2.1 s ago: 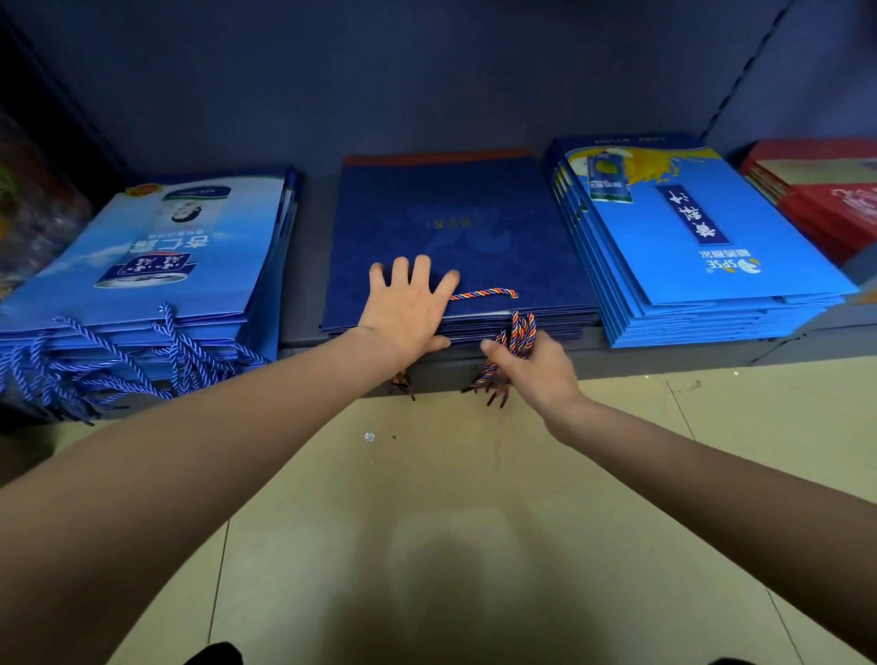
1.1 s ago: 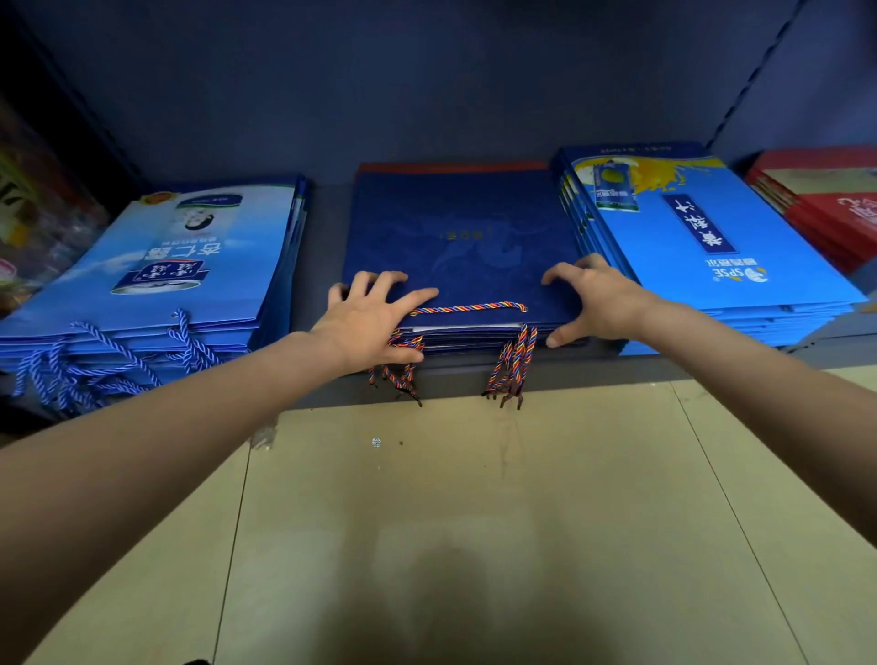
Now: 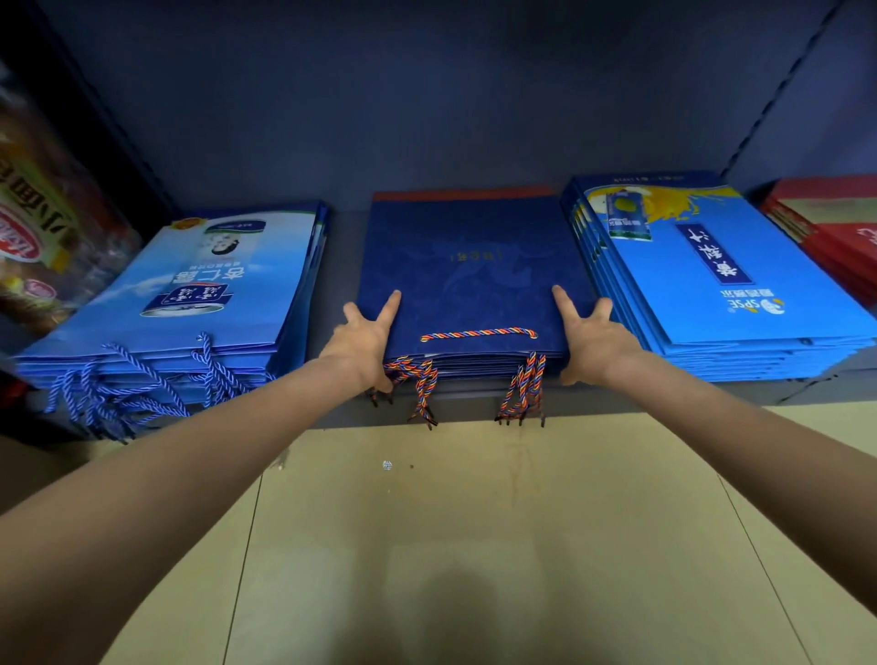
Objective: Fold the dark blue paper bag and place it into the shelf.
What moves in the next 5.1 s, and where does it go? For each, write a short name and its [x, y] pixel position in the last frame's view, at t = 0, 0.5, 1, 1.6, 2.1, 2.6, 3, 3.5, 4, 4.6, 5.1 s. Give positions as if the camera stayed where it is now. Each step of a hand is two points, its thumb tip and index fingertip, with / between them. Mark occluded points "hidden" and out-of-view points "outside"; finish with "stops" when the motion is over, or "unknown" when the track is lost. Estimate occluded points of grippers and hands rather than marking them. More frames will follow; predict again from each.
stack of dark blue paper bags: [470, 273] [470, 271] [476, 273] [472, 274] [477, 274] [476, 273] [477, 274] [476, 275] [477, 272] [480, 259] [479, 257]
left hand: [391, 387]/[392, 288] [399, 390]/[395, 288] [363, 367]/[394, 310] [365, 366]/[395, 315] [383, 372]/[389, 309] [382, 363]/[390, 303] [382, 367]/[392, 306] [409, 369]/[391, 308] [412, 355]/[395, 315] [412, 321]/[390, 295] [411, 316]/[394, 292]
right hand: [567, 375]/[557, 281] [567, 379]/[560, 275] [448, 363]/[400, 318] [483, 396]/[467, 398] [453, 408]/[420, 366] [458, 411]/[449, 410] [449, 397]/[408, 368] [423, 382]/[441, 332] [457, 358]/[427, 314] [449, 353]/[444, 292] [423, 304]/[454, 319]

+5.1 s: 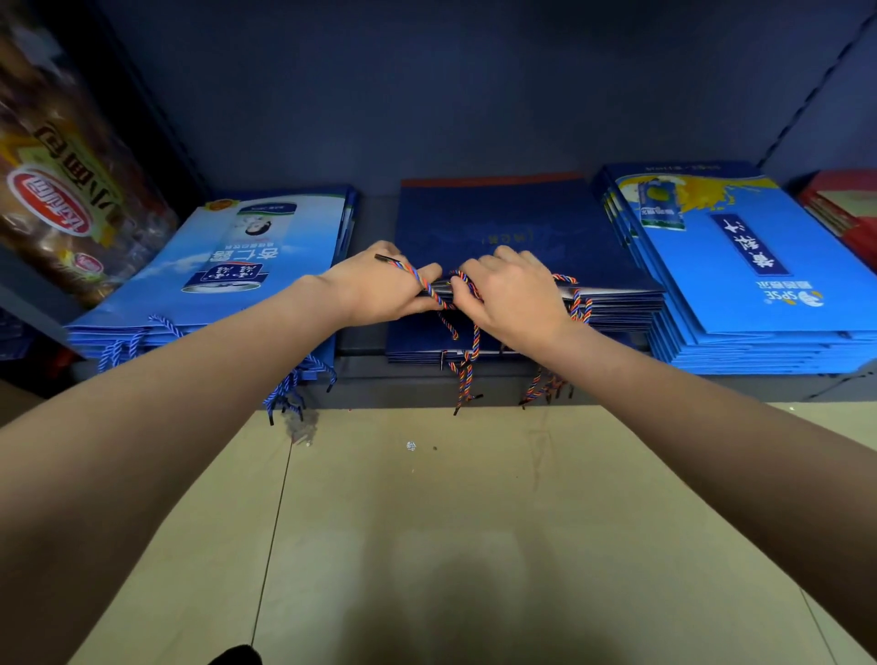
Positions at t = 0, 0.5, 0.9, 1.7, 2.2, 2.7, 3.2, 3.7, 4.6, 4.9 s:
stack of dark blue paper bags: [513, 241] [505, 257] stops
left hand: [443, 298]/[425, 276] [433, 349]/[467, 300] [490, 330]/[471, 313] [451, 366]/[464, 311] [480, 351]/[474, 301] [480, 351]/[461, 298] [466, 363]/[418, 278] [426, 375]/[426, 274] [388, 359]/[420, 274] [425, 371]/[424, 279]
right hand: [456, 287]/[485, 303] [570, 313]/[558, 301] [532, 352]/[546, 305] [615, 363]/[632, 357] [547, 364]/[550, 383] [586, 349]/[607, 296] [593, 362]/[586, 274] [600, 364]/[598, 272] [606, 369]/[594, 266] [604, 370]/[591, 268]

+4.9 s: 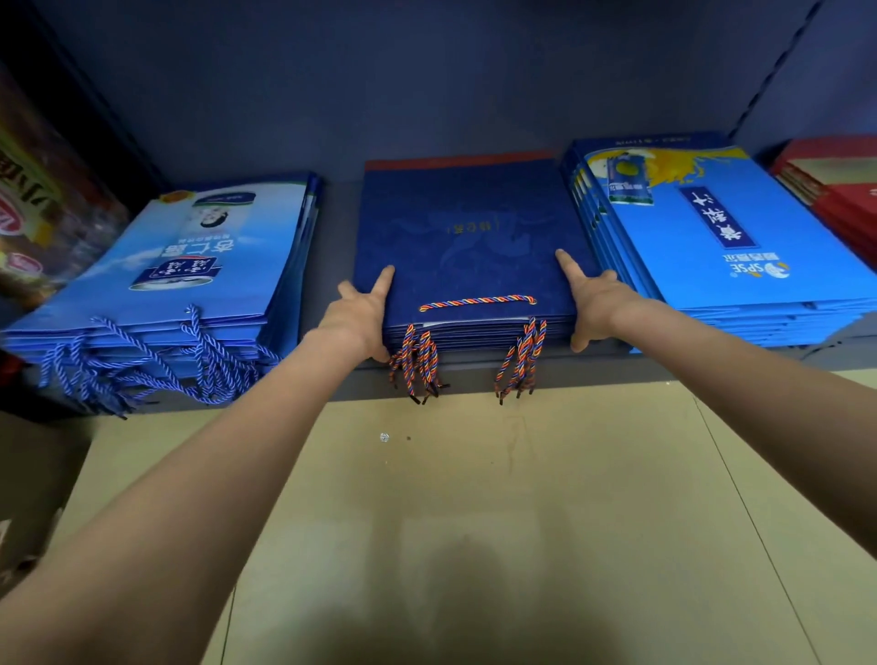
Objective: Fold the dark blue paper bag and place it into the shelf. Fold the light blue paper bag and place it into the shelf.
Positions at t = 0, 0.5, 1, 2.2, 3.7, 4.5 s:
stack of light blue almond-drink paper bags: [186, 261] [186, 261] [186, 261] [181, 259] [194, 264] [232, 269]
left hand: [392, 361]/[388, 266] [384, 364]/[385, 260] [378, 361]/[389, 257] [143, 360]/[147, 273] [117, 383]/[108, 277] [170, 387]/[139, 285]
right hand: [574, 352]/[559, 247] [577, 350]/[557, 246] [579, 355]/[559, 247] [223, 354]/[231, 286] [261, 361]/[256, 266] [289, 366]/[291, 281]

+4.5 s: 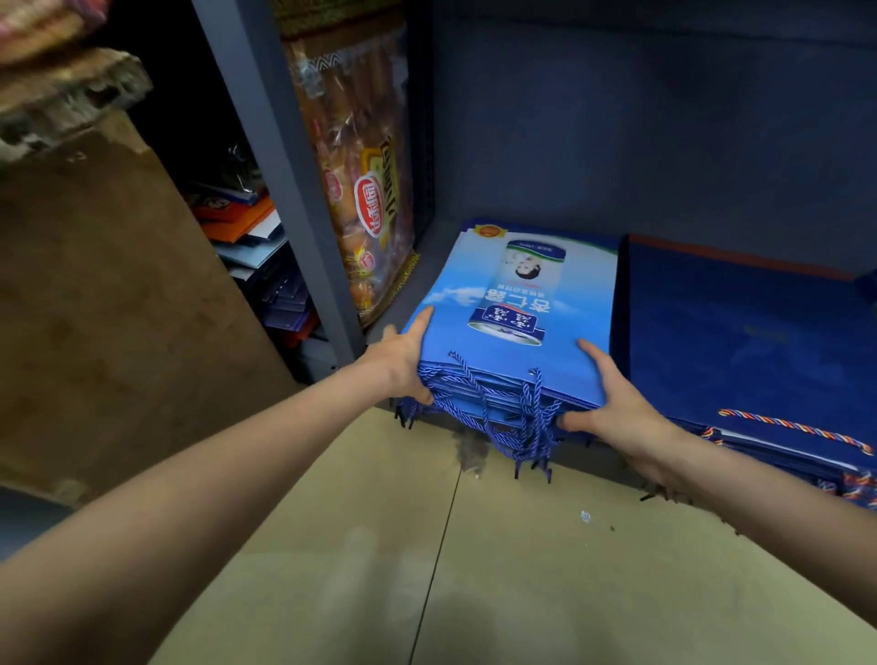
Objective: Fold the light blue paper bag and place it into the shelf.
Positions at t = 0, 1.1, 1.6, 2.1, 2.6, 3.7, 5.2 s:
left hand: [431, 400]/[429, 300] [431, 385]/[436, 293] [429, 363]/[437, 297] [437, 363]/[441, 300] [405, 341]/[428, 322] [435, 348]/[417, 363] [461, 303]/[447, 307]
right hand: [554, 423]/[569, 339] [557, 397]/[550, 327] [555, 395]/[550, 334] [481, 402]/[493, 337] [505, 339]/[504, 341] [550, 375]/[537, 362] [536, 346]/[526, 310]

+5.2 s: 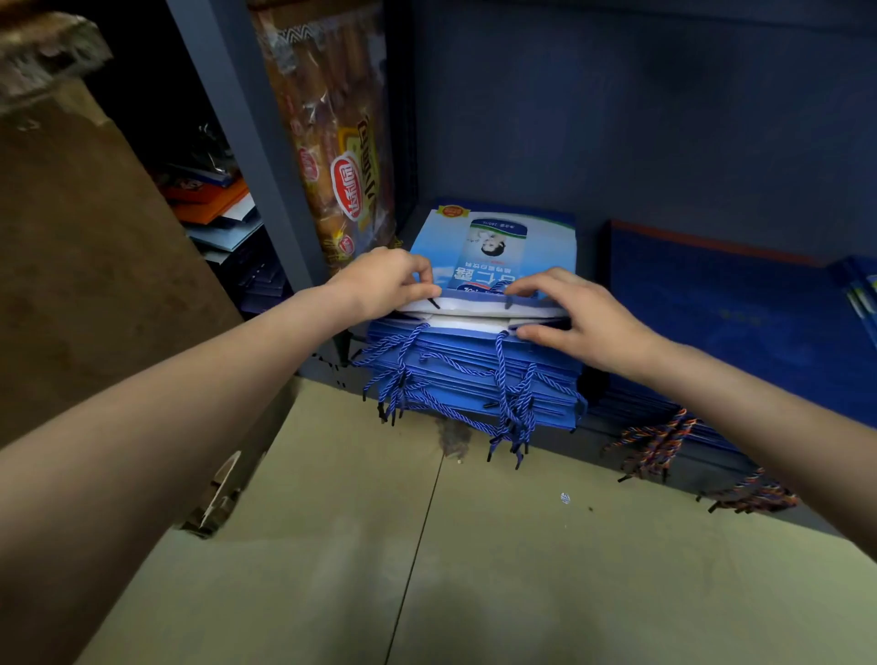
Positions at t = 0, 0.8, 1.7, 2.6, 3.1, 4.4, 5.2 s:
left hand: [441, 287]/[428, 291] [484, 311]/[482, 310] [486, 312]/[474, 315] [426, 280]/[442, 278] [432, 272]/[435, 269] [434, 320]/[432, 308] [422, 354]/[436, 313]
right hand: [515, 329]/[505, 294] [511, 331]/[504, 325] [504, 352]/[504, 353] [482, 274]/[488, 288] [487, 274]/[488, 284] [476, 347]/[487, 317] [493, 364]/[502, 327]

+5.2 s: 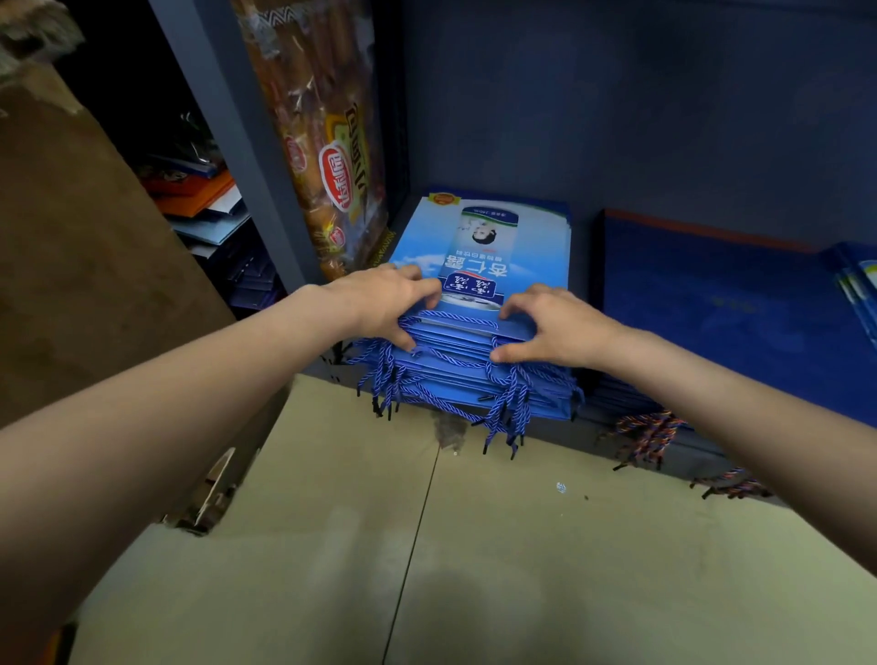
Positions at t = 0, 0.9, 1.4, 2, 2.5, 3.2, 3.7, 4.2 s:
stack of light blue almond-drink paper bags: [474, 277] [471, 263] [474, 265] [479, 259] [474, 303] [479, 285] [480, 281] [487, 281]
left hand: [416, 346]/[429, 304] [420, 290]/[437, 252] [436, 319]/[438, 257] [414, 301]/[439, 254] [415, 376]/[429, 319] [394, 377]/[384, 292] [387, 377]/[395, 286] [392, 355]/[405, 285]
right hand: [488, 355]/[496, 318] [484, 331]/[479, 265] [501, 325]/[496, 269] [585, 332]/[536, 276] [508, 350]/[513, 311] [451, 375]/[447, 301] [477, 395]/[464, 295] [492, 386]/[476, 294]

